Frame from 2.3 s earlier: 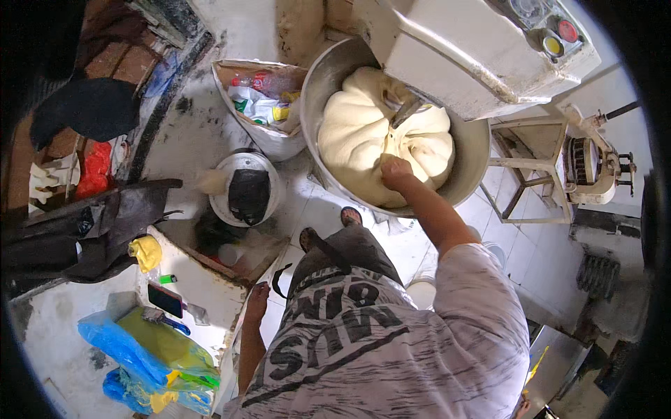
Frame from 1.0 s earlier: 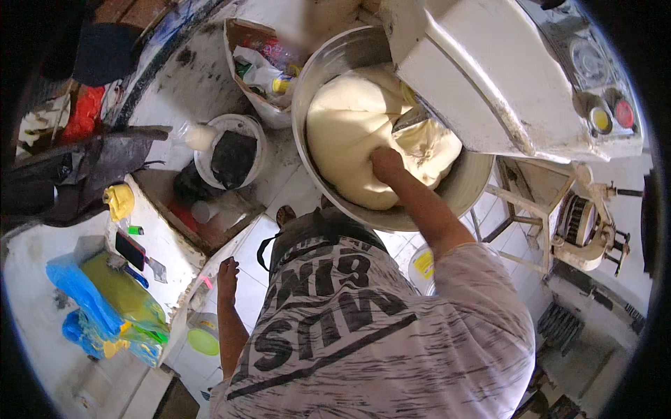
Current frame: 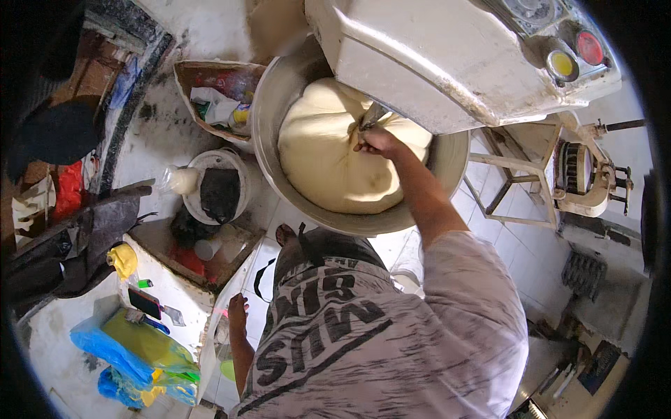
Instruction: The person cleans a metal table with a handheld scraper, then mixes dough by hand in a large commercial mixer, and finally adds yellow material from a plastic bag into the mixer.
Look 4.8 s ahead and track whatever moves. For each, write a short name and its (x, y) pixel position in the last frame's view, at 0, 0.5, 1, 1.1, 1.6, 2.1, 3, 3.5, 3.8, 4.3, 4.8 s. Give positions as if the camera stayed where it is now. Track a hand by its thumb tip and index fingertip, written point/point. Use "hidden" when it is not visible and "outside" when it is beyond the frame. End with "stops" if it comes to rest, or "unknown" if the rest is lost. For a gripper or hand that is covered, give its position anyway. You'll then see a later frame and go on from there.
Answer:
left hand: (240, 295)/(242, 295) (243, 300)/(246, 301) (248, 311)/(253, 311) (254, 314)/(258, 315) (238, 296)/(242, 295) (242, 298)/(244, 297) (241, 291)/(245, 290) (250, 298)/(253, 298) (250, 300)/(253, 300) (252, 291)/(255, 291) (248, 298)/(251, 298)
right hand: (359, 136)/(357, 135) (367, 181)/(367, 170) (304, 170)/(305, 134) (310, 175)/(308, 145) (360, 200)/(359, 187) (344, 182)/(349, 176) (318, 178)/(323, 142) (361, 177)/(362, 174) (347, 162)/(349, 143) (309, 159)/(312, 148) (353, 201)/(352, 188)

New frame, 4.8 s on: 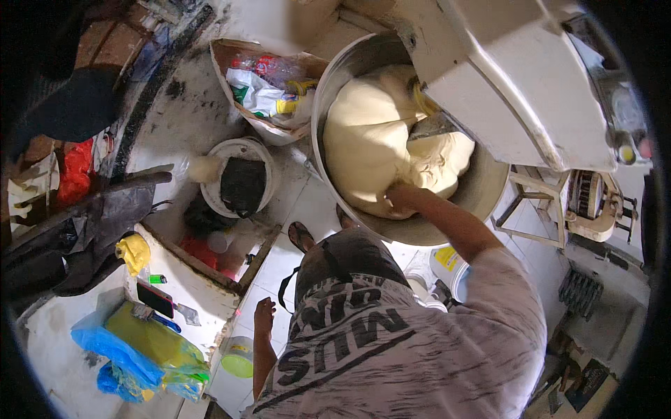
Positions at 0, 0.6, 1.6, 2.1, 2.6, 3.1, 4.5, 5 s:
left hand: (268, 300)/(271, 299) (268, 300)/(270, 298) (253, 291)/(254, 288) (263, 290)/(265, 288) (262, 285)/(263, 282) (263, 286)/(265, 282) (281, 282)/(278, 277) (275, 286)/(271, 280)
right hand: (390, 210)/(387, 196) (354, 161)/(359, 157) (395, 184)/(395, 180) (387, 186)/(387, 181) (390, 188)/(396, 176) (345, 150)/(358, 130) (393, 188)/(390, 182) (382, 162)/(387, 162)

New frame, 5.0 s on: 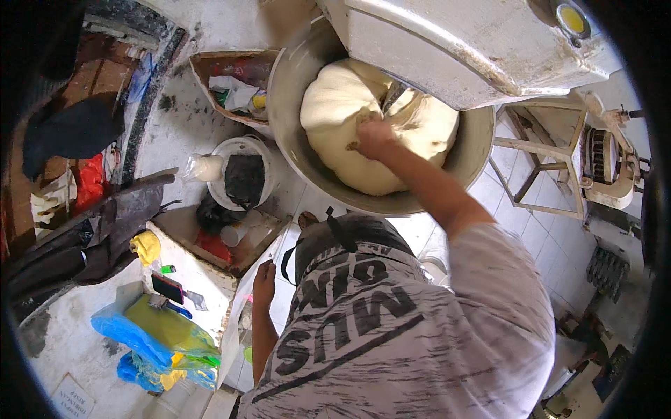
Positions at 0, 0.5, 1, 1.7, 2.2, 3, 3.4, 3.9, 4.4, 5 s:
large mass of pale dough: (372, 126) (366, 122) (365, 127) (369, 132) (375, 138) (422, 173) stops
small piece of dough: hidden hidden hidden hidden hidden (422, 176) (485, 298) (503, 326) (480, 310) (460, 298)
left hand: (271, 268)/(270, 264) (277, 272)/(275, 267) (277, 276)/(276, 269) (238, 236)/(245, 223) (239, 213)/(250, 201) (442, 168)/(436, 142) (477, 291)/(484, 280) (502, 329)/(491, 311) (463, 277)/(462, 266) (474, 289)/(474, 288)
right hand: (359, 137)/(365, 137) (359, 183)/(359, 163) (405, 161)/(408, 148) (417, 142)/(427, 129) (401, 163)/(410, 157) (465, 321)/(459, 280) (487, 313)/(506, 301) (501, 344)/(509, 329) (485, 317)/(483, 304) (467, 309)/(466, 302)

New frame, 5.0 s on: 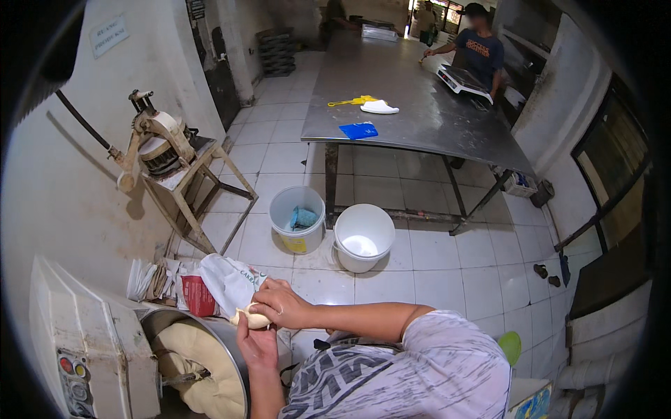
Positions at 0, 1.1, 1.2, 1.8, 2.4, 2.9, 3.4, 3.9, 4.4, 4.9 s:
small piece of dough: (254, 318) (268, 306) (269, 303) (256, 309) (257, 315) (239, 314) (250, 322) (243, 311) (224, 368) (238, 375)
left hand: (238, 315)/(248, 303) (262, 310)/(268, 307) (260, 312)/(266, 306) (241, 312)/(256, 297) (231, 316)/(244, 300) (231, 319)/(235, 318) (246, 320)/(248, 319) (248, 313)/(245, 302) (224, 370)/(209, 365) (218, 375)/(202, 372)
right hand: (254, 311)/(257, 308) (256, 289)/(263, 294) (257, 285)/(265, 292) (249, 316)/(255, 306) (245, 290)/(247, 287) (259, 290)/(255, 273) (249, 317)/(252, 312) (244, 295)/(247, 299) (216, 329)/(206, 319) (225, 367)/(235, 364)

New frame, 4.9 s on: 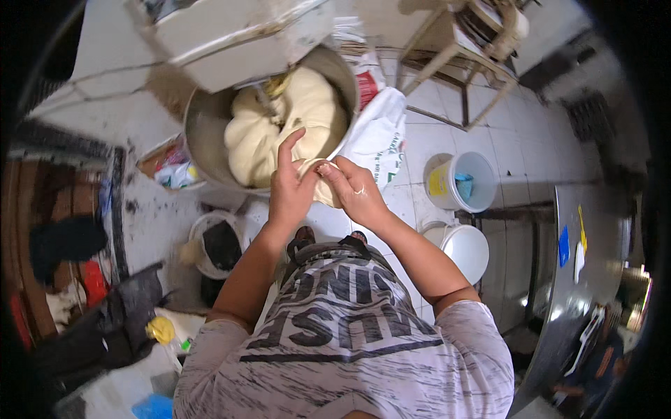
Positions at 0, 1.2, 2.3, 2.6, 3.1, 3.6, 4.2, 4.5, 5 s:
small piece of dough: (321, 182) (417, 190) (386, 171) (382, 170) (292, 179) (321, 184) (342, 178) (343, 203) (294, 215)
left hand: (313, 158)/(304, 135) (415, 189)/(415, 187) (380, 162)/(380, 150) (339, 165)/(350, 167) (288, 180)/(293, 166) (288, 175)/(284, 162) (316, 172)/(331, 164) (340, 198)/(337, 193) (259, 224)/(285, 208)
right hand: (329, 165)/(331, 174) (426, 187)/(463, 170) (396, 173)/(395, 175) (394, 160)/(381, 160) (351, 156)/(347, 148) (322, 171)/(315, 175) (382, 154)/(370, 155) (358, 176)/(336, 174) (293, 194)/(280, 200)

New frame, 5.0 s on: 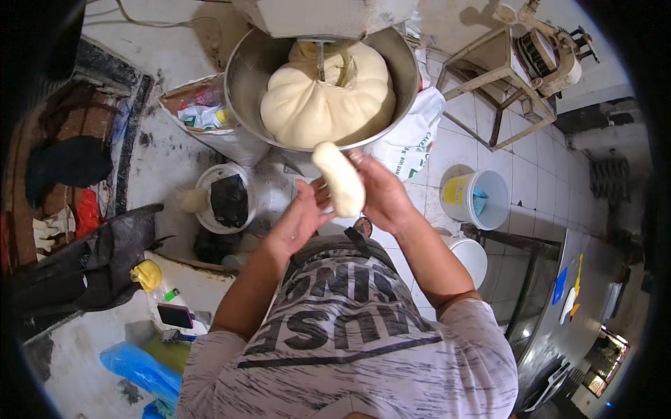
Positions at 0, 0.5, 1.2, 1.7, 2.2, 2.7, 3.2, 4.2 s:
small piece of dough: (340, 180) (268, 191) hidden hidden hidden hidden hidden hidden
left hand: (299, 180)/(324, 172) (258, 185)/(269, 171) (207, 207)/(209, 203) (229, 220)/(230, 219) (236, 238)/(238, 238) (230, 233)/(231, 231) (231, 229)/(231, 227) (226, 221)/(229, 220)
right hand: (352, 158)/(331, 160) (285, 178)/(284, 151) (304, 96)/(304, 104) (293, 115)/(310, 103) (323, 138)/(327, 128) (333, 133)/(336, 131) (311, 135)/(313, 131) (341, 127)/(341, 125)

